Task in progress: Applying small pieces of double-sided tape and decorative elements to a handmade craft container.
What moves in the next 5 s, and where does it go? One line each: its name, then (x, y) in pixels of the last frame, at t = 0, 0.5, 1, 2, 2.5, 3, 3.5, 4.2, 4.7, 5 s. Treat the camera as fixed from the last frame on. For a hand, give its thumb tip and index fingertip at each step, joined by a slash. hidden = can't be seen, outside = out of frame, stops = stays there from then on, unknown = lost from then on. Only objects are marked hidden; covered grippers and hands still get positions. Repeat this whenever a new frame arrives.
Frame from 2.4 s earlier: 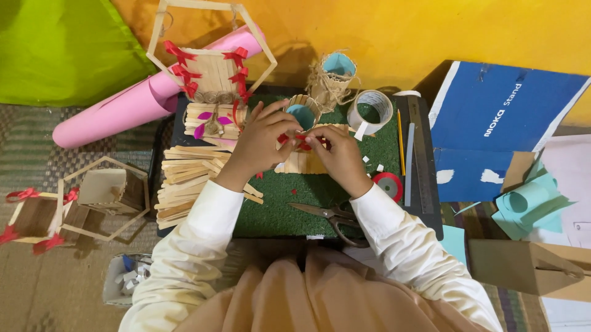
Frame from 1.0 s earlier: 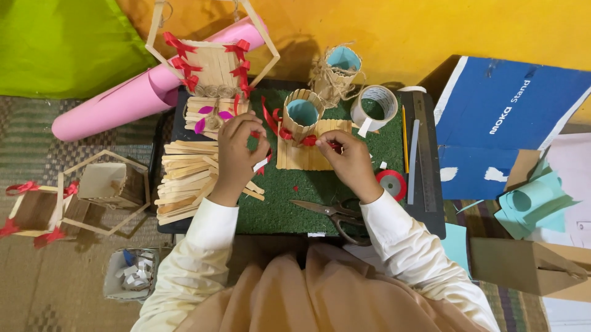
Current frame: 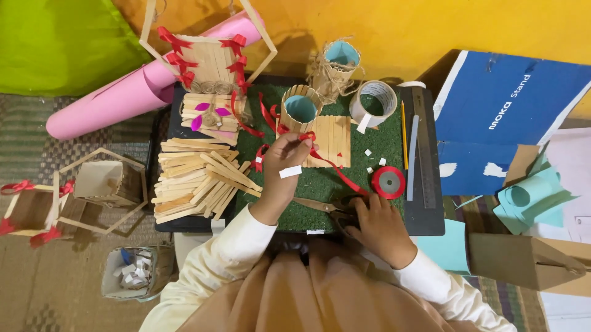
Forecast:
metal scissors: (336, 210) (355, 223) (407, 211) (380, 204) (378, 206) (378, 207) (377, 207) (393, 187) (377, 201) (375, 200)
red ribbon on a spool: (334, 169) (331, 171) (335, 174) (342, 188) stops
small white tape strip: (290, 172) (295, 170) (303, 177) (319, 198) (318, 197) (318, 197) (317, 196) (312, 188) (318, 193) (318, 195)
left hand: (310, 140)/(307, 137) (317, 143)/(314, 136) (324, 148)/(308, 106) (334, 171)/(324, 127) (334, 173)/(325, 128) (336, 171)/(327, 128) (337, 172)/(330, 133) (333, 165)/(324, 129) (338, 170)/(329, 132) (339, 175)/(329, 135)
right hand: (351, 230)/(356, 201) (375, 245)/(371, 217) (405, 242)/(406, 217) (381, 230)/(375, 209) (383, 236)/(375, 212) (385, 239)/(377, 214) (383, 247)/(378, 220) (403, 211)/(378, 189) (387, 224)/(363, 202) (388, 224)/(361, 203)

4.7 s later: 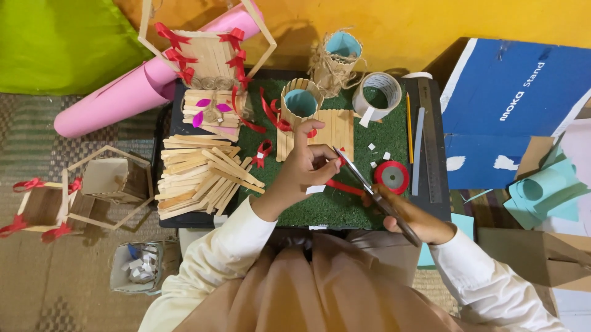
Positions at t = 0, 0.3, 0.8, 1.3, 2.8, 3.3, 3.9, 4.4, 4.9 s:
right hand: (386, 219)/(363, 197) (387, 219)/(362, 197) (389, 222)/(365, 192) (388, 223)/(362, 204) (385, 224)/(363, 202) (385, 228)/(362, 206) (385, 230)/(359, 208) (387, 236)/(361, 212) (396, 221)/(369, 199)

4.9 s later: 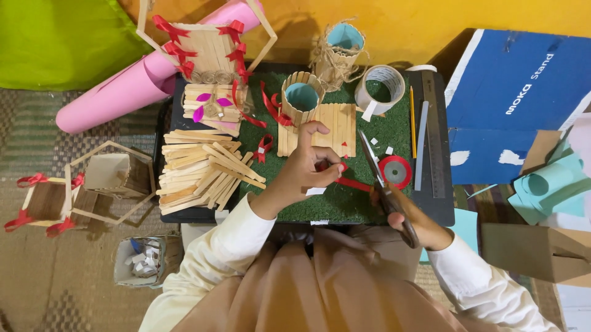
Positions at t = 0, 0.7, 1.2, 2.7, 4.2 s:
metal scissors: (385, 190) (408, 145) stops
red ribbon on a spool: (345, 182) (337, 183) (340, 162) (341, 193) (333, 178)
small white tape strip: (315, 191) (307, 190) (319, 202) hidden (301, 219)
left hand: (338, 169)/(328, 133) (334, 167)/(312, 122) (327, 162)/(320, 137) (315, 177)/(335, 207) (309, 175)/(280, 173)
right hand: (398, 219)/(371, 197) (413, 160)/(424, 142) (341, 172)/(338, 159) (337, 188)/(342, 189) (330, 175)/(336, 176)

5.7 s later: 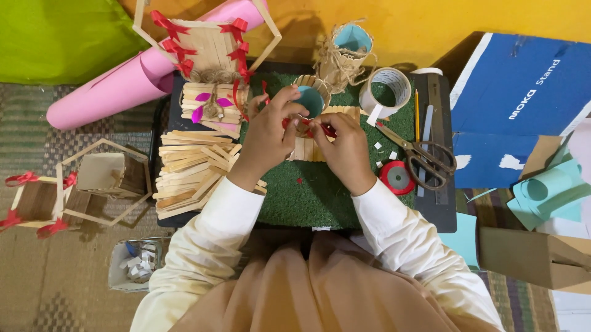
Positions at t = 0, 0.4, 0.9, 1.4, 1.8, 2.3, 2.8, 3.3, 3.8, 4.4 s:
popsicle-stick cup on a flat base: (312, 113) (312, 113) (312, 113) (312, 114) (311, 115) (312, 127) (315, 128) (319, 130) stops
left hand: (295, 118)/(296, 89) (299, 122)/(298, 89) (300, 119)/(298, 89) (307, 122)/(302, 88) (309, 123)/(311, 88) (307, 126)/(320, 96) (322, 127)/(325, 93) (315, 128)/(324, 98) (320, 131)/(329, 104) (326, 135)/(332, 107)
right hand: (315, 124)/(316, 125) (314, 123)/(316, 124) (315, 123)/(324, 118) (319, 122)/(315, 106) (327, 119)/(318, 106) (327, 130)/(321, 115) (333, 123)/(327, 112) (328, 126)/(326, 122) (331, 126)/(332, 123) (334, 130)/(333, 127)

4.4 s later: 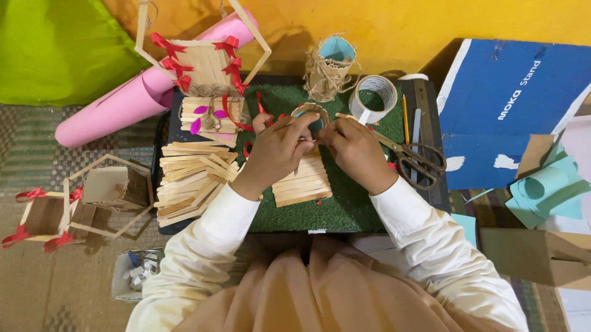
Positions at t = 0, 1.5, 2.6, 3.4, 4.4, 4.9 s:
left hand: (314, 141)/(318, 114) (295, 134)/(304, 113) (307, 145)/(324, 122) (307, 147)/(315, 123) (310, 146)/(309, 129) (307, 148)/(309, 130)
right hand: (323, 136)/(322, 134) (327, 135)/(322, 133) (318, 156)/(331, 143) (323, 144)/(322, 139) (328, 143)/(325, 136) (322, 151)/(321, 138)

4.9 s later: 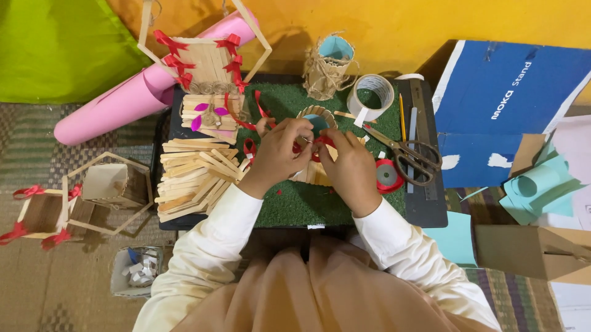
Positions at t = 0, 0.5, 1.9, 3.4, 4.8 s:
left hand: (309, 144)/(312, 127) (310, 143)/(309, 126) (308, 149)/(316, 126) (312, 144)/(323, 122) (311, 144)/(321, 122)
right hand: (324, 147)/(323, 135) (326, 147)/(319, 140) (317, 139)/(317, 136) (328, 180)/(323, 177) (326, 141)/(336, 131)

